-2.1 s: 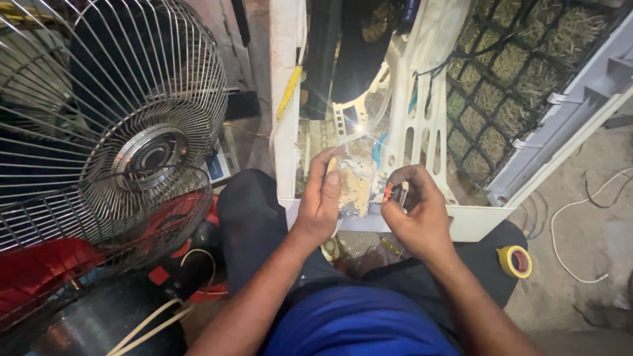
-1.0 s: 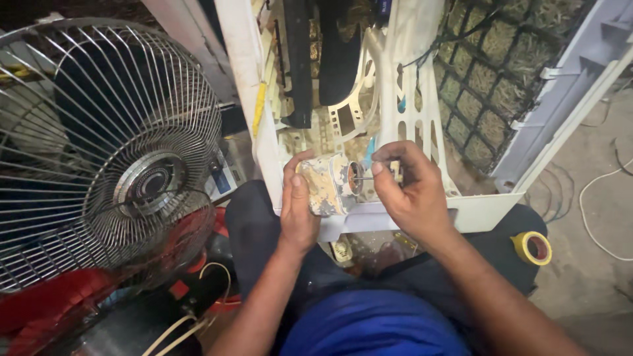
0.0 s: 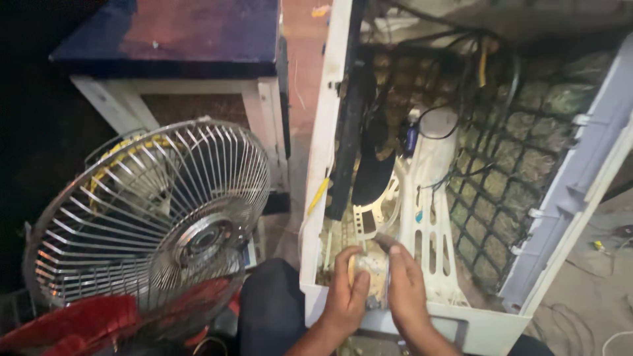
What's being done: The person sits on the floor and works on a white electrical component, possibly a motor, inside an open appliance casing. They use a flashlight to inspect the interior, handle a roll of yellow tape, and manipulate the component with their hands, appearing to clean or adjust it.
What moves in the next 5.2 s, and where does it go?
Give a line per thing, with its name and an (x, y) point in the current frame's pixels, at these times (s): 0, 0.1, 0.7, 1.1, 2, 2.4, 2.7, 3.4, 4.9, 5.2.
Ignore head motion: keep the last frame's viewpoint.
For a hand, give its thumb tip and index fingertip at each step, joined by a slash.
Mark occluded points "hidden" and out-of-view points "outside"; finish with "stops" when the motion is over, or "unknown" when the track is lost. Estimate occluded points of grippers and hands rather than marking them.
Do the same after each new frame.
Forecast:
worn cream water pump body: (371, 273) (370, 282) (373, 288) (372, 295) (376, 294) (377, 294) (376, 293) (376, 293) (377, 293) (380, 273)
left hand: (364, 273)/(358, 249) (364, 275)/(358, 250) (361, 257)/(357, 239) (316, 46)/(327, 39) (321, 49)/(328, 43) (325, 41)/(336, 63) (325, 43)/(334, 54) (328, 47)/(332, 43) (317, 55)/(319, 51) (374, 250)/(366, 239)
right hand: (396, 251)/(379, 242) (395, 253)/(381, 240) (396, 261)/(377, 258) (397, 270)/(379, 265) (401, 268)/(380, 264) (401, 267)/(380, 263) (401, 268)/(380, 264) (402, 268)/(381, 264) (402, 265)/(381, 261) (409, 250)/(383, 249)

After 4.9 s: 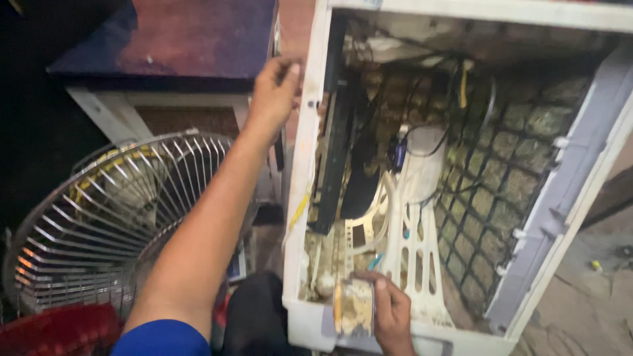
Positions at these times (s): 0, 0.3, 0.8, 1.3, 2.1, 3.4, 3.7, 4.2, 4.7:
worn cream water pump body: (354, 308) (355, 288) (348, 290) (351, 293) (348, 298) (346, 295) (345, 291) (347, 288) (353, 288)
left hand: (296, 66)/(299, 62) (347, 265)/(340, 253) (333, 263)/(344, 264) (331, 262)/(342, 264) (328, 270)/(340, 271) (329, 262)/(340, 265) (327, 257)/(341, 262) (329, 257)/(342, 262) (335, 261)/(345, 262)
right hand: (380, 280)/(360, 275) (387, 264)/(362, 263) (369, 275)/(360, 257) (368, 316)/(373, 273) (367, 324)/(374, 289) (366, 319)/(365, 275) (364, 314)/(364, 280) (360, 311)/(367, 267) (377, 276)/(371, 265)

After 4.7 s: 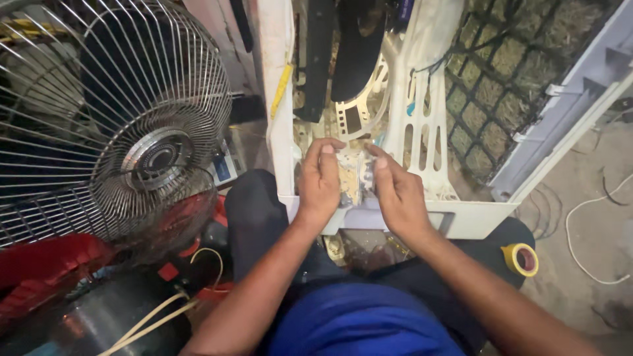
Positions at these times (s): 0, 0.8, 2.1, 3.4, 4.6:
worn cream water pump body: (352, 176) (347, 169) (340, 168) stops
small pump cover with metal shaft: (372, 174) (379, 170) (373, 164) (444, 178) (397, 168)
orange impeller rotor: hidden (366, 167) (358, 165) stops
left hand: (329, 149)/(341, 150) (316, 135)/(336, 142) (309, 134)/(331, 139) (308, 137)/(330, 134) (311, 138)/(332, 134)
right hand: (380, 161)/(371, 149) (375, 194)/(376, 153) (365, 190)/(371, 138) (400, 191)/(437, 142) (383, 196)/(397, 142)

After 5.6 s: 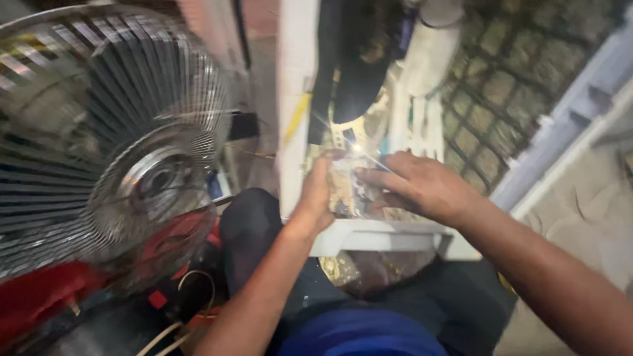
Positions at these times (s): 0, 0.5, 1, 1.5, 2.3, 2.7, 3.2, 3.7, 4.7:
worn cream water pump body: (348, 188) (355, 190) (369, 185) (365, 190) (399, 176) (372, 177) (354, 166) (357, 172) (348, 171)
small pump cover with metal shaft: (385, 185) (375, 186) hidden hidden (429, 175) (411, 170) (402, 164) (386, 172) (391, 173)
left hand: (334, 154)/(352, 153) (331, 159)/(350, 160) (342, 160)/(358, 160) (339, 164)/(358, 151) (373, 179)/(373, 155) (361, 170)/(358, 142) (324, 148)/(349, 140) (331, 150)/(352, 142) (318, 149)/(337, 140)
right hand: (395, 204)/(371, 177) (374, 184)/(375, 150) (383, 186)/(386, 159) (391, 177)/(391, 160) (445, 154)/(422, 152) (420, 166)/(405, 153) (394, 190)/(403, 152) (378, 192)/(388, 158) (384, 193)/(404, 143)

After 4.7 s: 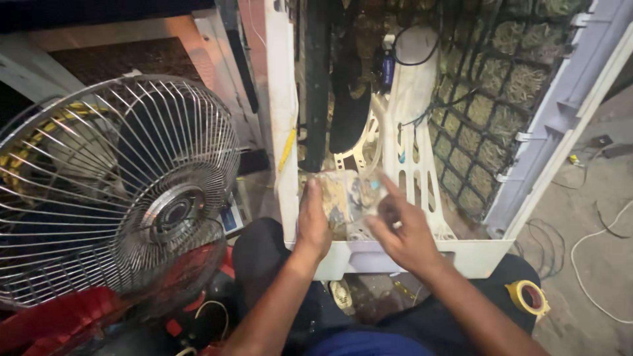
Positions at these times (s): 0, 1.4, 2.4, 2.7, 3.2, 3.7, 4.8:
worn cream water pump body: (339, 199) (349, 199) (335, 193) (332, 191) (334, 192) (341, 195) (382, 213)
small pump cover with metal shaft: (376, 198) (370, 196) (406, 185) (397, 189) (389, 183) (366, 192) hidden
left hand: (310, 180)/(328, 171) (322, 184)/(337, 175) (308, 178)/(329, 170) (305, 177)/(326, 169) (305, 177)/(326, 169) (313, 177)/(337, 175) (373, 198)/(374, 187)
right hand: (371, 216)/(384, 170) (375, 184)/(370, 178) (393, 190)/(401, 168) (389, 190)/(397, 169) (383, 187)/(390, 168) (364, 204)/(367, 174) (615, 256)/(619, 255)

